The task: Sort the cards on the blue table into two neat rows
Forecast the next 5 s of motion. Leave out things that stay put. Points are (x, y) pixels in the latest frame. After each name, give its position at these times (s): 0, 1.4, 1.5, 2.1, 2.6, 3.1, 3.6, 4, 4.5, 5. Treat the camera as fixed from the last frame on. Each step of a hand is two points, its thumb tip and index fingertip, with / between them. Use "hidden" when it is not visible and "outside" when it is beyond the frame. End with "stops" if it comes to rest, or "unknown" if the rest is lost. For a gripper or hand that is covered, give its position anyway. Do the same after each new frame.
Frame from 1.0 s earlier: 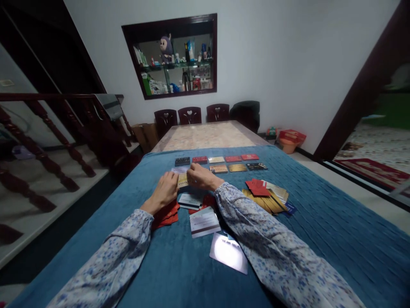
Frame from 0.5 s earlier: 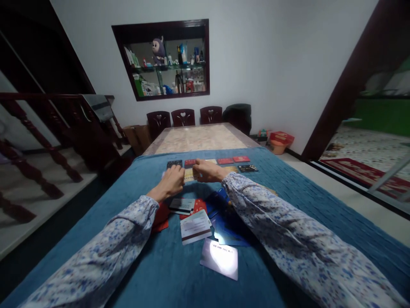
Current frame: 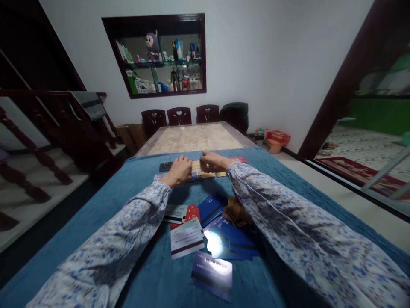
pale gold card: (196, 167) (204, 163) stops
left hand: (189, 174)/(191, 168) (196, 169)/(198, 170) (195, 169)/(198, 170) (196, 169)/(198, 169) (196, 168)/(198, 167) (194, 169)/(198, 166) (186, 182)/(193, 176) (178, 197)/(185, 190) (176, 215)/(181, 211) (177, 217)/(183, 214)
right hand: (207, 170)/(204, 168) (210, 164)/(208, 165) (210, 165)/(208, 165) (210, 167)/(206, 165) (211, 167)/(207, 165) (209, 166)/(203, 162) (204, 175)/(201, 176) (198, 192)/(195, 191) (202, 255)/(182, 226) (205, 258)/(181, 221)

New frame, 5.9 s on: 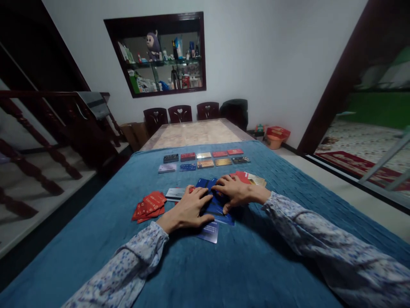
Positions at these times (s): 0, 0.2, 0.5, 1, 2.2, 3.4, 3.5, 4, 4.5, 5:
blue card: (204, 184) (204, 184) (199, 185) (196, 184) (200, 178) (197, 175) (196, 175) (196, 174) stops
left hand: (213, 219)/(215, 199) (205, 211)/(208, 195) (196, 204)/(198, 196) (195, 195)/(192, 191) (196, 178)/(194, 187) (186, 178)/(192, 173) (186, 179)/(192, 173) (188, 181)/(191, 172) stops
right hand: (222, 217)/(209, 192) (213, 209)/(206, 188) (208, 196)/(204, 185) (204, 185)/(191, 184) (206, 176)/(202, 176) (206, 178)/(199, 169) (206, 178)/(199, 169) (206, 176)/(199, 167) (206, 178)/(199, 167) (202, 180)/(198, 169)

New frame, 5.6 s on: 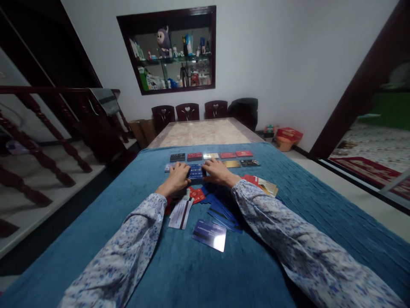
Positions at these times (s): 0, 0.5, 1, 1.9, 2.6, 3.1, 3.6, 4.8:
right hand: (204, 179)/(202, 170) (200, 172)/(199, 167) (200, 171)/(200, 167) (201, 171)/(199, 167) (207, 167)/(205, 164) (227, 164)/(223, 164) (249, 173)/(243, 171) (256, 181)/(248, 179)

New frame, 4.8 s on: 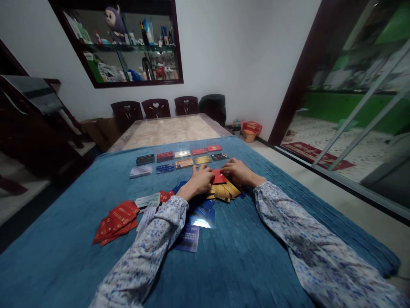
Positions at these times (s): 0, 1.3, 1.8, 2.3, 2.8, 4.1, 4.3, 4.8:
red card: (218, 175) (217, 174) (214, 171) (213, 169) (211, 167) (208, 165) (209, 165) (212, 163)
left hand: (210, 181)/(214, 183) (214, 178)/(211, 185) (203, 171)/(207, 173) (199, 171)/(205, 173) (197, 171)/(203, 171) (195, 170)/(201, 165) (196, 169)/(202, 163) (198, 171)/(204, 161)
right hand: (226, 174)/(219, 174) (223, 173)/(218, 175) (220, 170)/(216, 171) (219, 169)/(216, 169) (218, 168)/(214, 166) (218, 168)/(212, 159) stops

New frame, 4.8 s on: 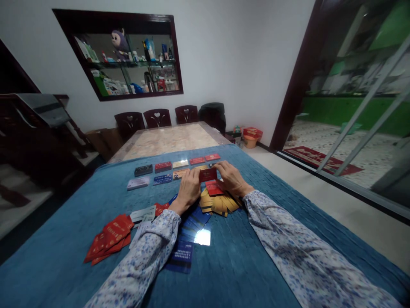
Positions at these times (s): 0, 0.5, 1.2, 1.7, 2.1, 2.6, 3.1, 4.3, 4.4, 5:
red card: (208, 175) (210, 171) (211, 162) (213, 156) stops
left hand: (196, 181)/(201, 171) (198, 177)/(202, 171) (204, 170)/(205, 163) (206, 164)/(207, 159) (207, 161)/(208, 158) (207, 161)/(208, 160) (208, 162)/(209, 160) (207, 162)/(210, 159) (207, 164)/(210, 159) (210, 178)/(213, 175)
right hand: (216, 177)/(211, 169) (218, 175)/(211, 166) (218, 166)/(213, 160) (220, 159)/(215, 157) (220, 157)/(216, 156) (220, 158)/(217, 158) (221, 159)/(217, 158) (220, 158)/(217, 154) (221, 158)/(217, 155) (221, 168)/(218, 170)

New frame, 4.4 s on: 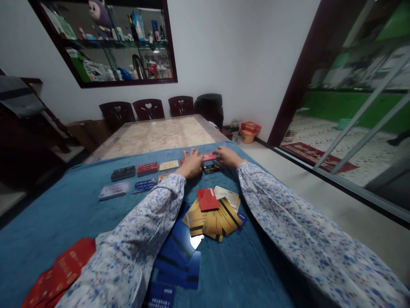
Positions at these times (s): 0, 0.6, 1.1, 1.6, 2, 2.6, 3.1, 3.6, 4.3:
red card: (208, 199) (208, 199) (208, 199) (209, 198) (206, 197) (204, 196) (204, 195) (200, 191) (198, 186)
left hand: (201, 166)/(204, 160) (203, 185)/(207, 180) (214, 205)/(214, 200) (209, 205)/(206, 209) (213, 208)/(201, 204) (206, 208)/(204, 211) (202, 208)/(201, 213) (187, 195)/(196, 193) (184, 188)/(192, 183)
right hand: (216, 159)/(212, 155) (216, 172)/(212, 174) (210, 189)/(204, 188) (212, 194)/(205, 193) (216, 193)/(210, 196) (213, 194)/(204, 197) (212, 194)/(203, 195) (207, 187)/(204, 187) (211, 183)/(203, 176)

